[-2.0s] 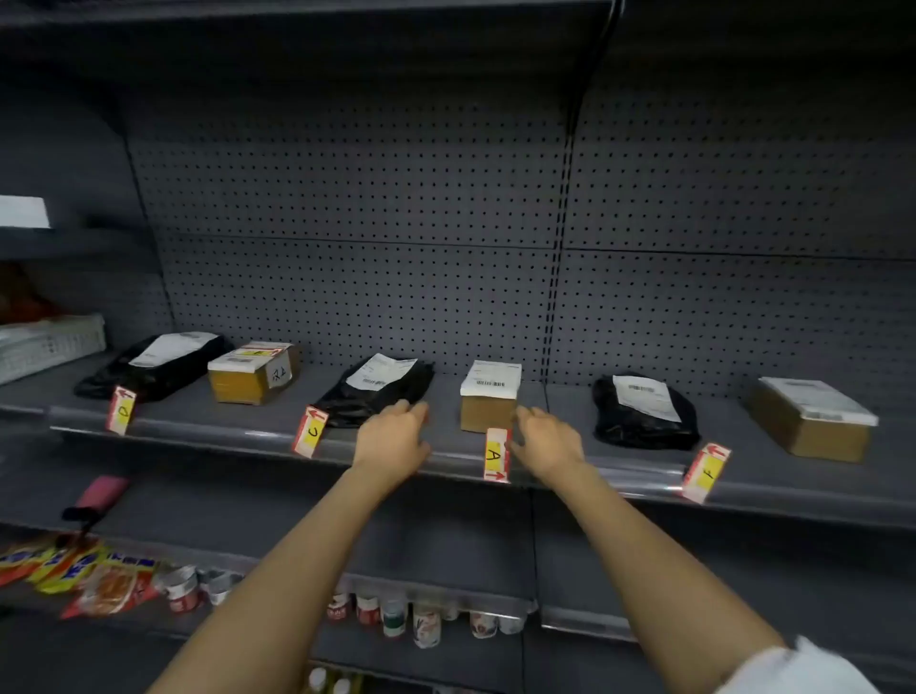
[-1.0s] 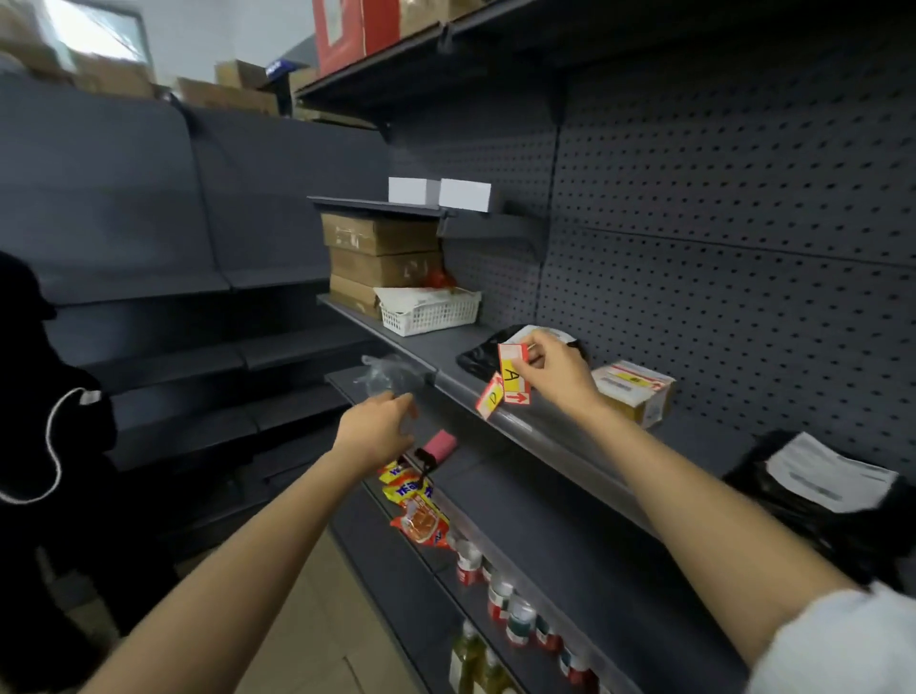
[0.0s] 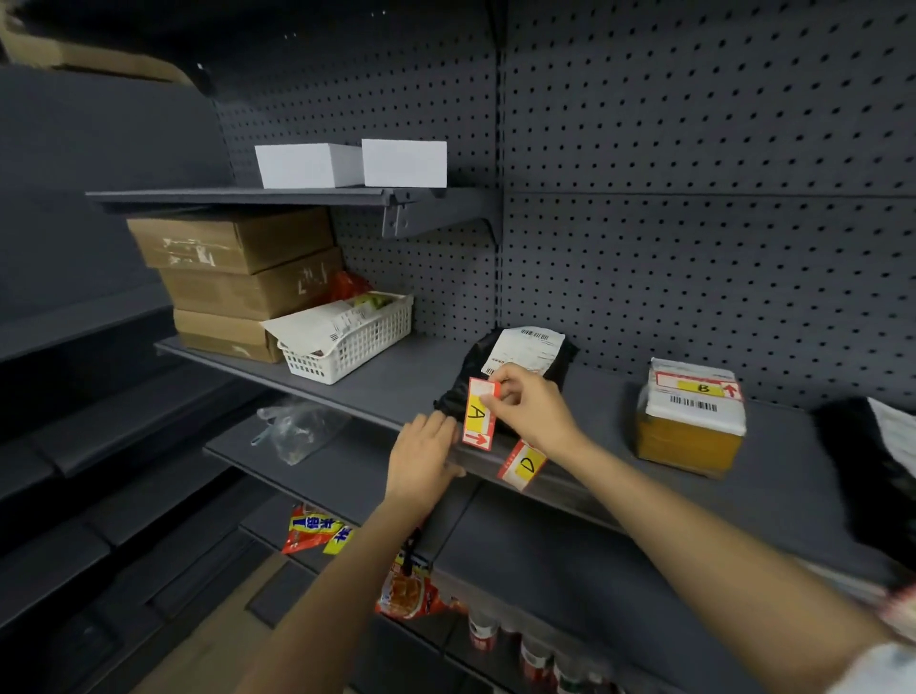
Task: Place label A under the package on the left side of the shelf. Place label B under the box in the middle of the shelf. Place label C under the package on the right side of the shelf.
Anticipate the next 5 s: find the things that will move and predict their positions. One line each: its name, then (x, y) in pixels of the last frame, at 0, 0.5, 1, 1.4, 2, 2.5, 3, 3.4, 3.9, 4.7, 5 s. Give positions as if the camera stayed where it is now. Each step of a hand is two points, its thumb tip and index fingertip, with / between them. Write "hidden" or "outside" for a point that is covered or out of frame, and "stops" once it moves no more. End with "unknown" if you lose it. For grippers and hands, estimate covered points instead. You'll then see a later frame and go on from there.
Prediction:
red and yellow label A: (479, 414) (469, 443) stops
red and yellow label B: (698, 385) (698, 385) (698, 385) (698, 385) (698, 385) (698, 385) (698, 385) (698, 385) (698, 385) (709, 382) (729, 420)
red and yellow label D: (522, 464) (522, 464) (522, 459) (686, 442) outside outside outside outside stops
left hand: (460, 475)/(451, 446) (447, 472)/(444, 457) (461, 459)/(461, 441) (624, 487)/(624, 461) outside outside outside outside outside (665, 427)/(655, 419) (677, 528)/(652, 497)
right hand: (484, 400)/(487, 392) (460, 423)/(470, 418) (518, 455)/(530, 441) (699, 438)/(711, 432) outside outside outside outside outside (735, 378)/(740, 374) (738, 407)/(729, 400)

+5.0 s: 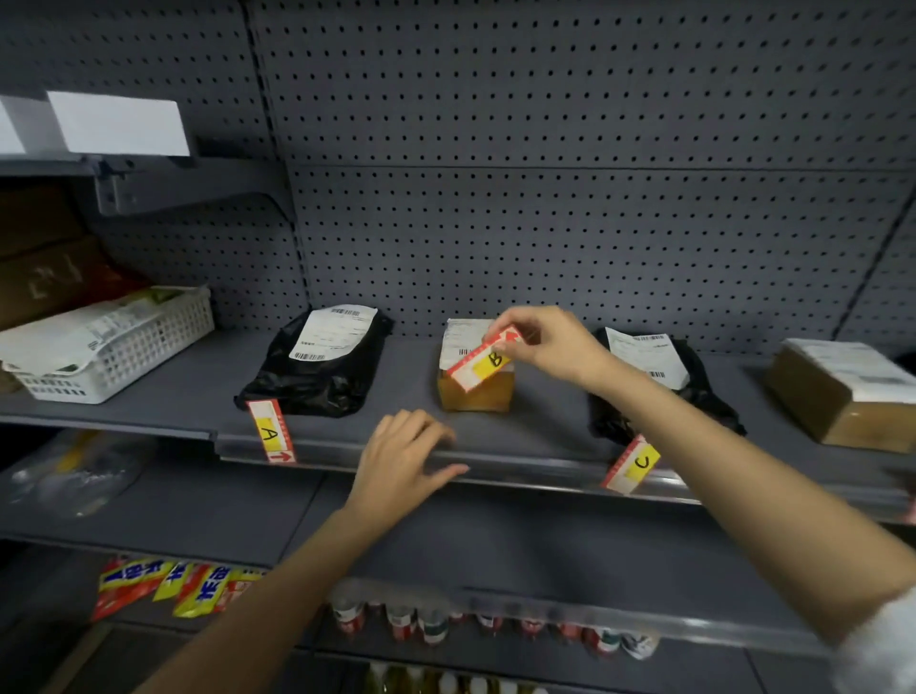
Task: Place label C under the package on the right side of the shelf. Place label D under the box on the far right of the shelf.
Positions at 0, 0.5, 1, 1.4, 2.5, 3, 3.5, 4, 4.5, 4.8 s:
red and yellow label B: (485, 361) (490, 434) (481, 454) (512, 465) hidden hidden hidden hidden hidden hidden
left hand: (465, 463)/(445, 442) (459, 486)/(448, 459) (460, 468)/(452, 450) (695, 478)/(698, 459) outside outside outside outside outside outside
right hand: (495, 349)/(487, 344) (496, 420)/(485, 416) (483, 457)/(468, 418) (738, 485)/(719, 456) outside outside outside outside outside outside

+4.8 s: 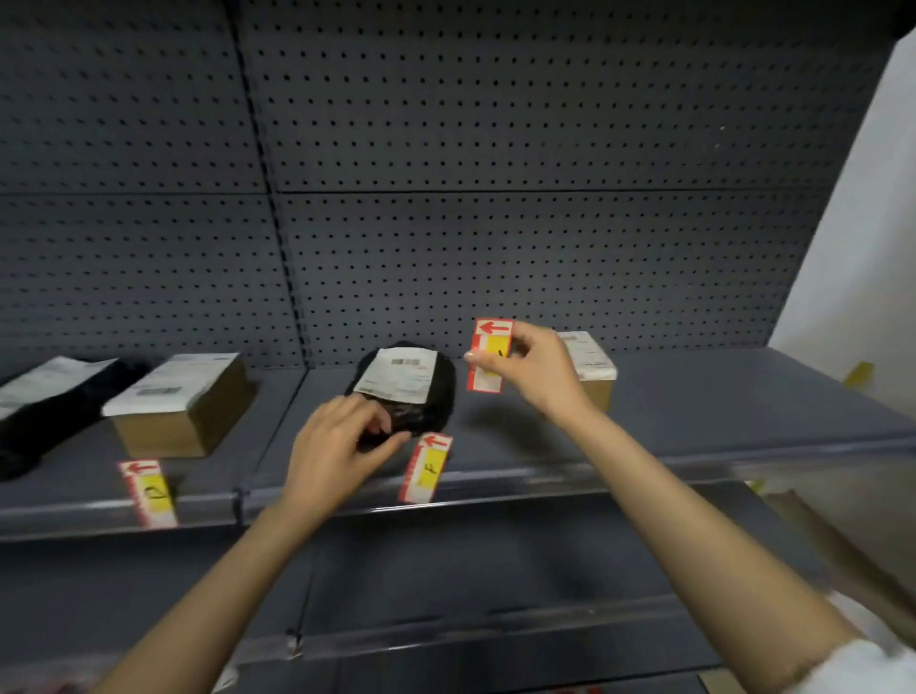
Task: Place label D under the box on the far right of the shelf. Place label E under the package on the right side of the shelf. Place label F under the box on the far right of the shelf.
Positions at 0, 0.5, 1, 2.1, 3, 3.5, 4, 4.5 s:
red and yellow label E: (490, 355) (376, 438) (366, 457) (375, 472) stops
red and yellow label F: (425, 468) (425, 468) (425, 468) (621, 419) (642, 445) (665, 472) (619, 492) hidden
left hand: (406, 435)/(380, 433) (354, 527)/(346, 493) (355, 524)/(343, 505) (575, 510)/(581, 475) (595, 500)/(578, 483) (545, 485)/(529, 462) (14, 642)/outside outside
right hand: (463, 356)/(474, 347) (379, 429)/(383, 417) (365, 447)/(372, 429) (643, 418)/(644, 412) (639, 430)/(637, 424) (607, 425)/(593, 392) (174, 544)/(132, 516) outside

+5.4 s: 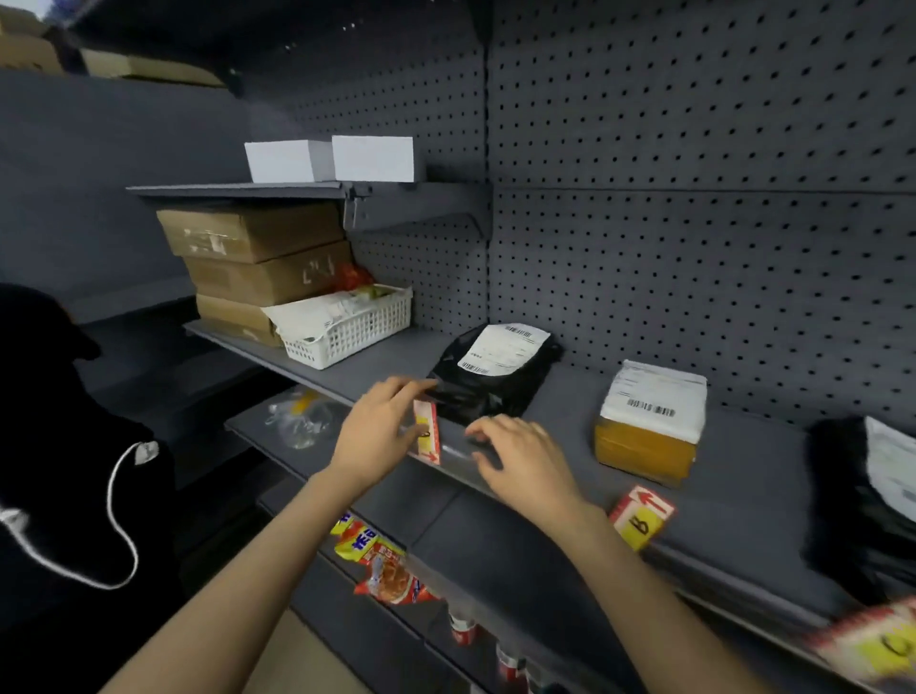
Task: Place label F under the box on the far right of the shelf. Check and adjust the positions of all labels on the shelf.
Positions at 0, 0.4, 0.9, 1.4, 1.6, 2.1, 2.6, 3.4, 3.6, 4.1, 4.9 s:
red and yellow label A: (426, 431) (413, 429) (436, 440) (435, 454) (436, 456) (430, 452) stops
red and yellow label B: (638, 521) (638, 521) (638, 521) (638, 521) (638, 521) (638, 521) (649, 551) (610, 542) (619, 548) (605, 540) (605, 540)
red and yellow label C: (876, 644) (876, 644) (876, 644) (876, 644) (876, 644) (876, 644) (876, 644) (876, 644) (876, 644) (891, 653) outside
left hand: (422, 431)/(431, 385) (402, 408)/(400, 407) (411, 423)/(409, 414) (398, 432)/(405, 425) (400, 437)/(408, 428) (495, 460)/(499, 444) (597, 534)/(607, 512) (582, 538)/(594, 514) (614, 555)/(624, 533) (798, 626)/(813, 599) (856, 692)/(880, 655)
right hand: (474, 452)/(465, 430) (416, 439)/(425, 429) (446, 443)/(439, 437) (447, 450)/(438, 443) (446, 459)/(439, 445) (548, 497)/(553, 464) (699, 563)/(692, 550) (669, 596)/(653, 540) (713, 633)/(722, 572) outside outside

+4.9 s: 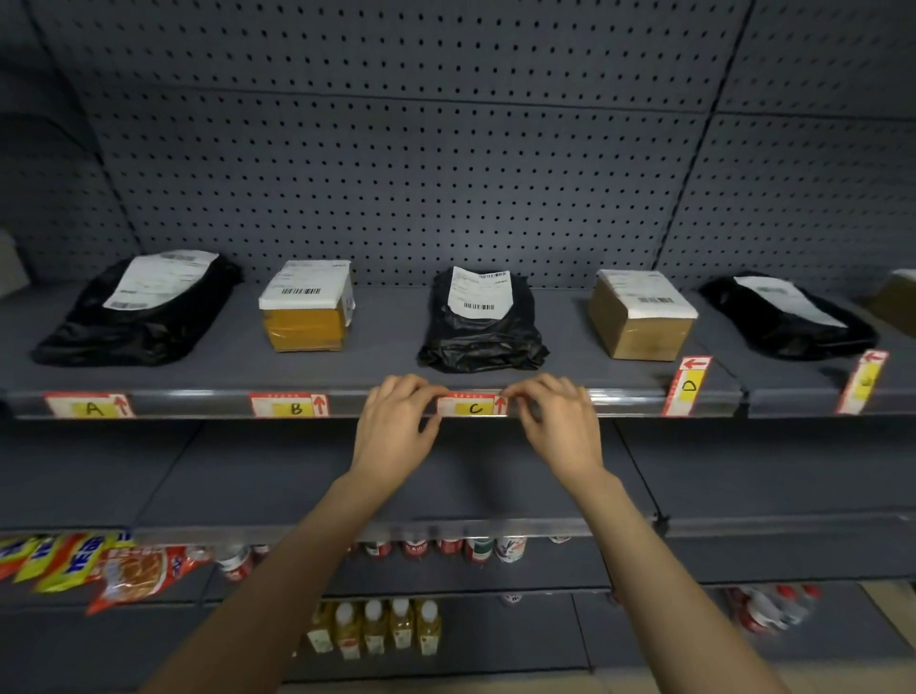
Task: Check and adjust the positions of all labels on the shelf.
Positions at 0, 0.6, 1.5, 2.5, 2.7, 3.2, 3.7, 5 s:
red and yellow label D: (687, 386) (687, 386) (645, 395) (610, 404) stops
red and yellow label E: (862, 382) (862, 382) (862, 382) (862, 382) (863, 381) (873, 392) (860, 405) (909, 403)
left hand: (435, 416)/(443, 390) (576, 384)/(584, 356) (646, 391)/(651, 387) (754, 399)/(760, 386) (816, 392)/(821, 375) (871, 400)/(869, 380) (854, 411)/(852, 385) outside
right hand: (523, 403)/(508, 396) (667, 409)/(659, 380) (692, 385)/(690, 382) (804, 410)/(793, 384) (880, 378)/(870, 347) outside/(914, 373) (904, 393)/(892, 392) outside

